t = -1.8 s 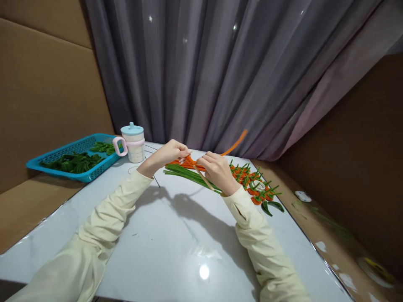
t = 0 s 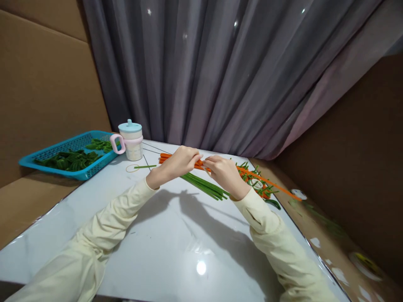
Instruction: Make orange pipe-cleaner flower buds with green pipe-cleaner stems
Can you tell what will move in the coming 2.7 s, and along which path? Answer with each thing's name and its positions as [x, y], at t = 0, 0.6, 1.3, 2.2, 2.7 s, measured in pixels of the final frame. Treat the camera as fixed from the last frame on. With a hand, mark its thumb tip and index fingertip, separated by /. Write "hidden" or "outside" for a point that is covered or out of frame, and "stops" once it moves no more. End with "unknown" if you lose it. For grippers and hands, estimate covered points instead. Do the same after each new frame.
orange pipe cleaner: [254, 175] [262, 186] [241, 200] [233, 193] [238, 194]
left hand: [200, 154]/[197, 164] [207, 200]/[201, 206] [203, 213]/[195, 216] [202, 215]/[195, 219] [205, 213]/[200, 218]
right hand: [208, 166]/[202, 168] [216, 197]/[209, 202] [207, 207]/[204, 208] [206, 210]/[203, 215] [210, 205]/[208, 211]

